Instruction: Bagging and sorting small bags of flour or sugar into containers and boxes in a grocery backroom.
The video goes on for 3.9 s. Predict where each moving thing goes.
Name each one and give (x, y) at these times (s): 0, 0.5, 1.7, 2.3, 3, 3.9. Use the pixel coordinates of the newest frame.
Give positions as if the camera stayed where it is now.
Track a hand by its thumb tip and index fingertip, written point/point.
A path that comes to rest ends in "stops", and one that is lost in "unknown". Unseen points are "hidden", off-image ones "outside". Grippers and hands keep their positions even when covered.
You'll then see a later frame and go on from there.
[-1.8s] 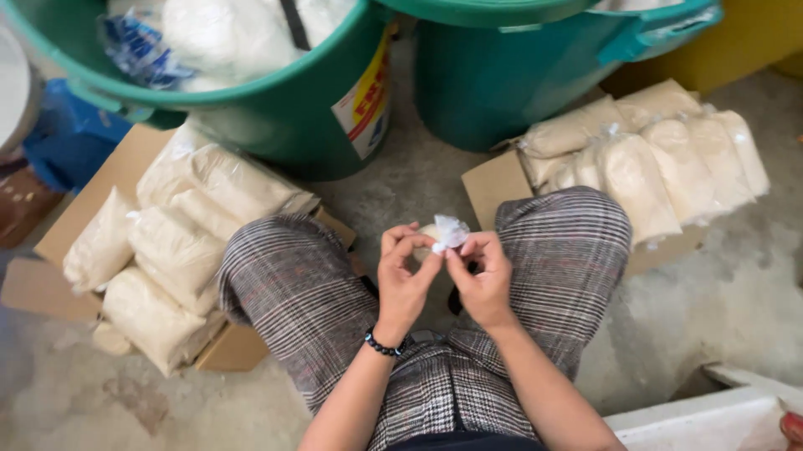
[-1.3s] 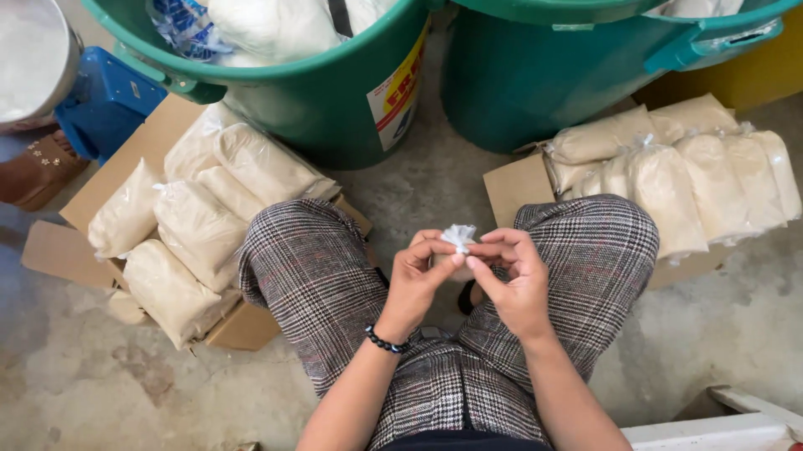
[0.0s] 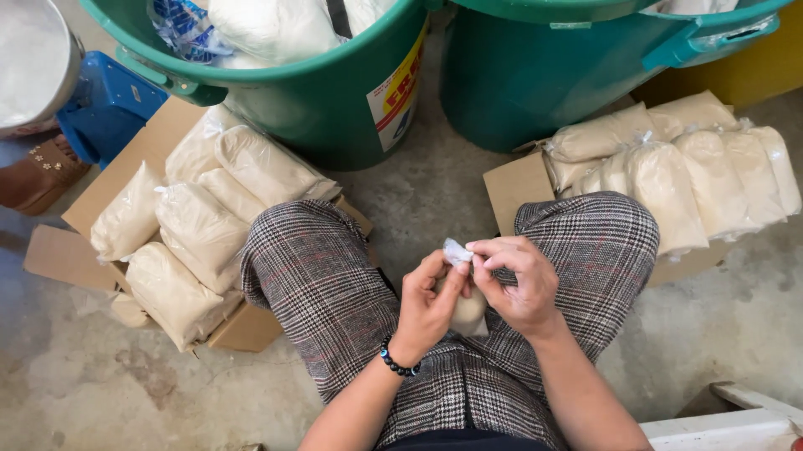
knotted plastic bag of sugar: (467, 304) (424, 279) (454, 273) (206, 187) (134, 268) hidden
left hand: (466, 269)/(470, 266) (375, 232)/(384, 229) (449, 279)/(440, 258) (199, 185)/(207, 192) (317, 315)/(313, 288) outside
right hand: (474, 258)/(493, 258) (429, 329)/(439, 265) (467, 273)/(458, 266) (240, 209)/(245, 182) (383, 301)/(374, 258) outside

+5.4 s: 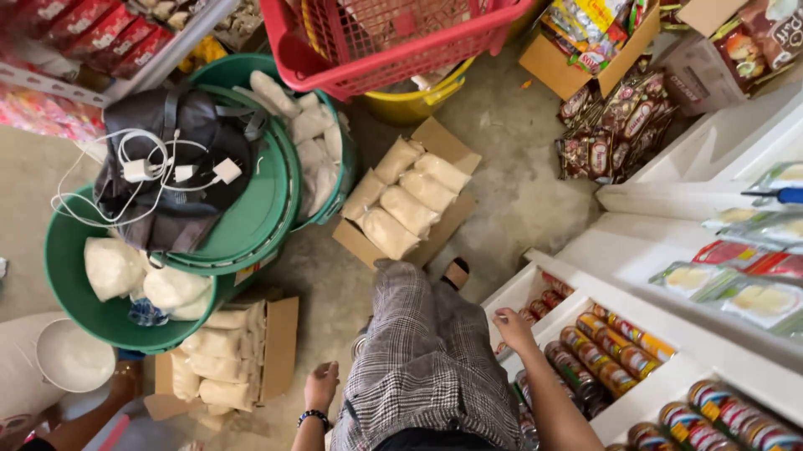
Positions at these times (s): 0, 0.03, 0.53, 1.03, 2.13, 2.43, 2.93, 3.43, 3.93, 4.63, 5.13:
red plastic basket: (395, 31) (395, 31) (395, 31) outside outside (311, 36) (320, 136) (340, 179) (341, 151) outside (349, 54)
left hand: (337, 361)/(334, 362) (340, 353)/(337, 356) (385, 202)/(390, 208) outside (425, 0)/(389, 28) (415, 44)/(386, 76) (429, 132)/(402, 167) (437, 170)/(416, 204) (433, 149)/(411, 182) (395, 19)/(368, 40) (436, 57)/(416, 85)
right hand: (491, 315)/(497, 311) (494, 310)/(500, 305) (552, 148)/(553, 146) (553, 0)/(552, 4) outside outside outside outside outside outside outside

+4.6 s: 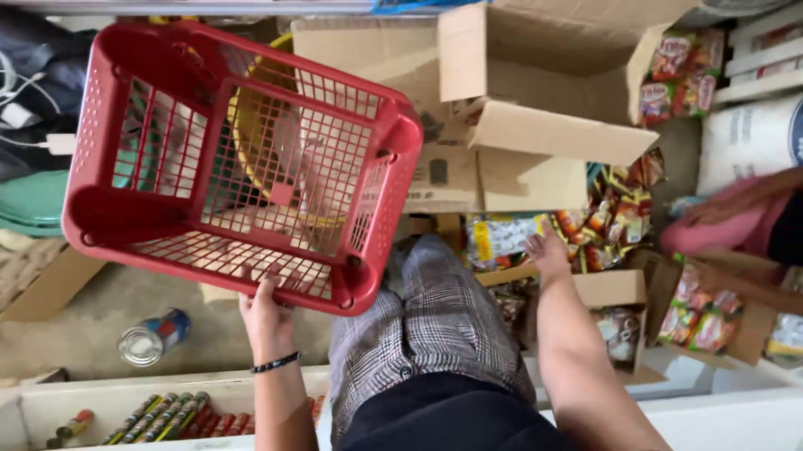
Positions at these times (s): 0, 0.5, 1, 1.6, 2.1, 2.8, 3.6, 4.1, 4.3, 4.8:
red plastic basket: (248, 169) (218, 260) (216, 313) (210, 343) (200, 348) (280, 288) (358, 230) hidden hidden hidden
flattened Safeguard cardboard carton: (445, 132) (445, 132) (445, 132) (456, 109) (466, 112) (131, 253) (280, 114) (251, 109) (228, 113) (181, 140)
open empty cardboard box: (552, 75) (578, 85) (228, 266) (246, 325) (230, 325) hidden hidden hidden hidden hidden
dark green round bin lid: (408, 120) (408, 120) (408, 120) (408, 120) (408, 120) (408, 120) (408, 120) (408, 120) (408, 120) (502, 123)
left hand: (276, 282)/(247, 264) (280, 346)/(252, 340) (299, 370)/(293, 365) (272, 416)/(274, 406) (259, 416)/(265, 403) (235, 338)/(243, 325) (270, 226)/(279, 206) (276, 213)/(281, 205) (224, 214)/(241, 205) (173, 233)/(186, 228)
right hand: (545, 224)/(540, 223) (558, 151)/(571, 126) (319, 306)/(293, 299) (455, 188)/(450, 203) (492, 160)/(488, 157) (263, 307)/(259, 287) (227, 227)/(227, 217) (296, 188)/(293, 194) (318, 206)/(316, 216) (513, 206)/(505, 210)

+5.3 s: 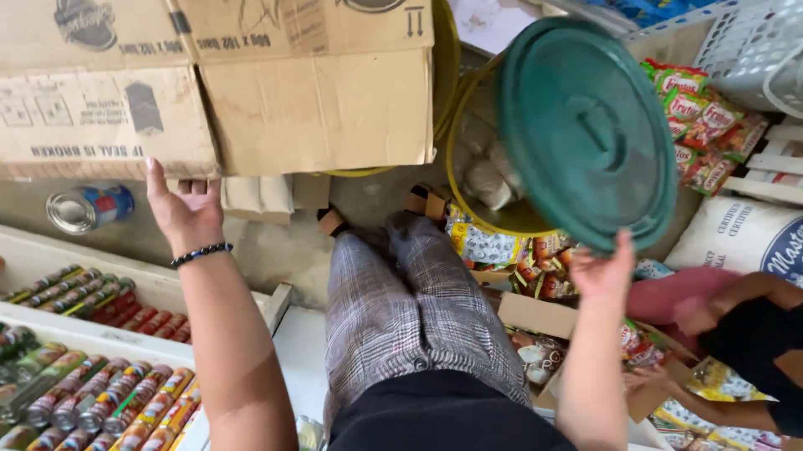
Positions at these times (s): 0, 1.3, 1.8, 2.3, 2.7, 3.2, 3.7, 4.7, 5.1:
red plastic basket: hidden hidden (344, 195) (304, 278) (265, 358) (268, 353) (292, 336) hidden hidden
flattened Safeguard cardboard carton: (188, 63) (230, 33) (218, 80) (154, 176) (100, 268) (104, 282) (121, 237) outside outside
dark green round bin lid: (590, 135) hidden hidden (523, 182) (454, 130) (377, 41) (381, 57) stops
left hand: (148, 166)/(166, 155) (187, 165)/(203, 151) (171, 210)/(182, 191) (119, 305)/(130, 284) (84, 379)/(100, 357) (104, 386)/(125, 361) (115, 345)/(124, 326) (55, 65)/(55, 64) (17, 55)/(29, 57)

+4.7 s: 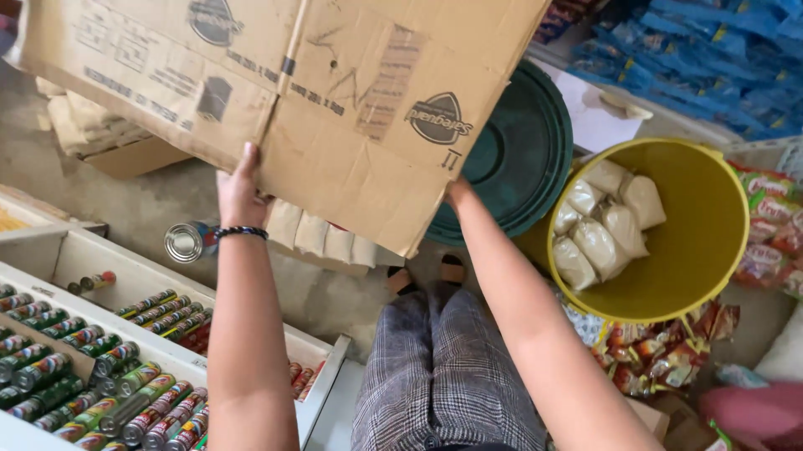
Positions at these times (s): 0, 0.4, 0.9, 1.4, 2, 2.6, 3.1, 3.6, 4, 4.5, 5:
red plastic basket: hidden hidden (458, 100) (455, 105) (329, 207) stops
flattened Safeguard cardboard carton: (291, 81) (272, 86) (262, 83) (268, 81) (321, 155) (321, 155) (321, 155) (321, 155) (321, 155) (321, 155) hidden
pair of plastic bags of light brown sugar: (351, 246) (351, 246) (351, 246) (351, 246) (351, 246) (351, 246) (351, 246) (352, 255) (346, 263) (413, 313) (582, 298)
left hand: (252, 148)/(246, 144) (217, 133)/(219, 131) (215, 135)/(229, 122) (232, 129)/(234, 120) (189, 224)/(220, 211) (310, 297)/(317, 294) (307, 261)/(304, 266) (324, 271)/(324, 278) (316, 280)/(320, 279) (391, 332)/(385, 321) (564, 316)/(541, 289)
right hand: (431, 153)/(417, 144) (463, 157)/(450, 131) (416, 143)/(446, 124) (413, 144)/(435, 122) (440, 277)/(442, 272) (337, 263)/(332, 252) (318, 232)/(314, 214) (326, 245)/(328, 225) (324, 260)/(327, 245) (405, 293)/(413, 277) (606, 285)/(619, 275)

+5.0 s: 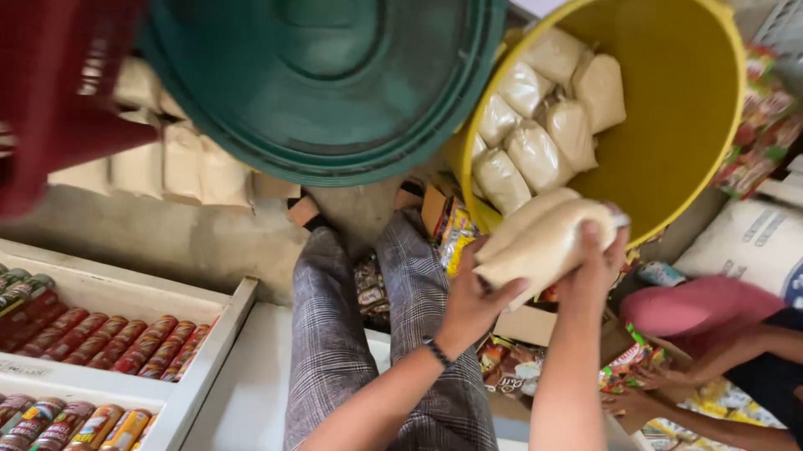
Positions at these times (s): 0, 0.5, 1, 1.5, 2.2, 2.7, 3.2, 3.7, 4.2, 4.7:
pair of plastic bags of light brown sugar: (546, 242) (577, 221) (532, 156) (526, 92) (521, 94) (524, 87) (527, 93) (530, 74) hidden hidden
left hand: (520, 282)/(485, 237) (585, 219)/(572, 206) (523, 152)/(517, 157) (503, 101)/(504, 98) (508, 74)/(485, 66) (511, 60)/(503, 65) (517, 98)/(520, 61) (467, 234)/(465, 225) (247, 279)/(255, 273) (223, 214)/(216, 217)
right hand: (585, 224)/(605, 206) (609, 189)/(607, 161) (544, 133)/(549, 107) (538, 77)/(544, 54) (540, 101)/(552, 92) (555, 87)/(566, 61) (541, 98)/(551, 62) (513, 194)/(515, 185) (270, 263)/(261, 251) (221, 189)/(230, 173)

